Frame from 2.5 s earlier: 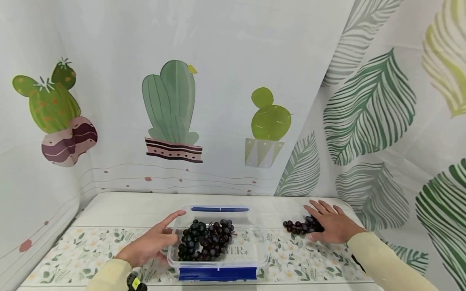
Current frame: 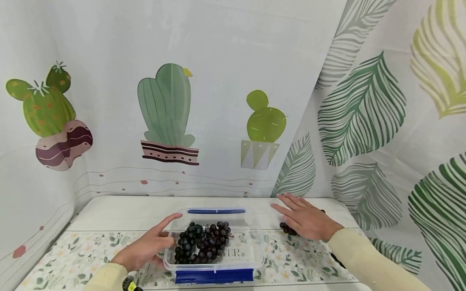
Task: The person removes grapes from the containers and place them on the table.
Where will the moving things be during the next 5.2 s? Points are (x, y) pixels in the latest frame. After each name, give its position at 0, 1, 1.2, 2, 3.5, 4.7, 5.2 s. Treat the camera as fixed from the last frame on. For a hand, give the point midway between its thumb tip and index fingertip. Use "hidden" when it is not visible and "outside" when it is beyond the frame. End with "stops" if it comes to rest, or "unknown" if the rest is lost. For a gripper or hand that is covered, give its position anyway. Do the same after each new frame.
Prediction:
right hand: (281, 212) (261, 219) (257, 220) (237, 228) (213, 239) (214, 249) (212, 252)

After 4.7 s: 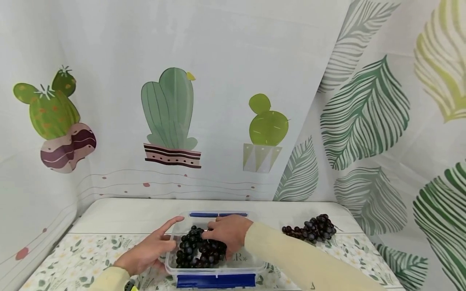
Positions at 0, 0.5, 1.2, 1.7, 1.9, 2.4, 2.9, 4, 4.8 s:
bunch of dark purple grapes: (213, 251) (211, 252) (208, 253) (208, 253) (207, 251) (209, 248) (210, 243) (212, 231) (214, 221)
right hand: (216, 253) (213, 255) (214, 253) (212, 249) (212, 248) (213, 243) (214, 237) (215, 218) (217, 206)

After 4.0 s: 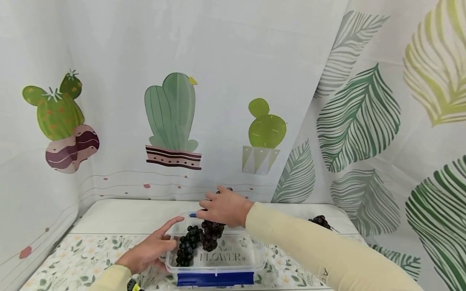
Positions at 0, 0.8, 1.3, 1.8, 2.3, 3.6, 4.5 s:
bunch of dark purple grapes: (213, 229) (215, 219) (218, 211) (223, 210) (232, 208) (252, 203) (271, 207)
right hand: (215, 217) (217, 206) (220, 198) (225, 196) (235, 193) (254, 189) (270, 194)

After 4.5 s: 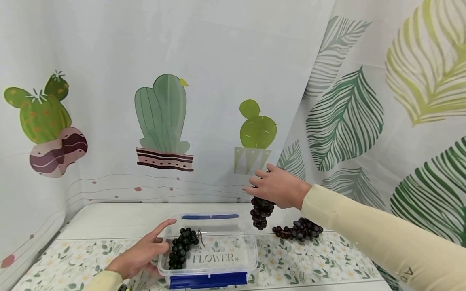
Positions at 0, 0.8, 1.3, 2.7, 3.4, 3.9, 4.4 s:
bunch of dark purple grapes: (263, 206) (273, 218) (271, 225) (276, 233) (286, 238) (291, 240) (294, 243)
right hand: (262, 193) (275, 207) (275, 215) (283, 223) (296, 228) (303, 234) (306, 239)

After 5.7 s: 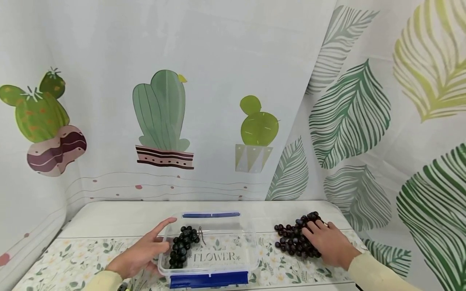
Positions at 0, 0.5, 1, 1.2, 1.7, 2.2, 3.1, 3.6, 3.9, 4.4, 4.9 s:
bunch of dark purple grapes: (301, 246) (303, 246) (304, 246) (312, 241) stops
right hand: (315, 247) (316, 249) (316, 248) (315, 248) (308, 241) (304, 233) (289, 227) (283, 225) (276, 225) (266, 224) (251, 224)

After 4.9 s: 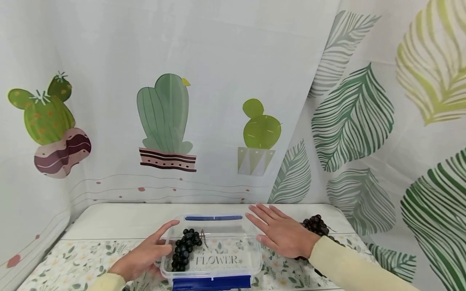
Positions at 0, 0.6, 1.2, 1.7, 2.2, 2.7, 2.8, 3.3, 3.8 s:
right hand: (253, 227) (233, 230) (208, 241) (192, 248) (186, 254) (184, 259) (184, 259) (183, 257) (182, 255)

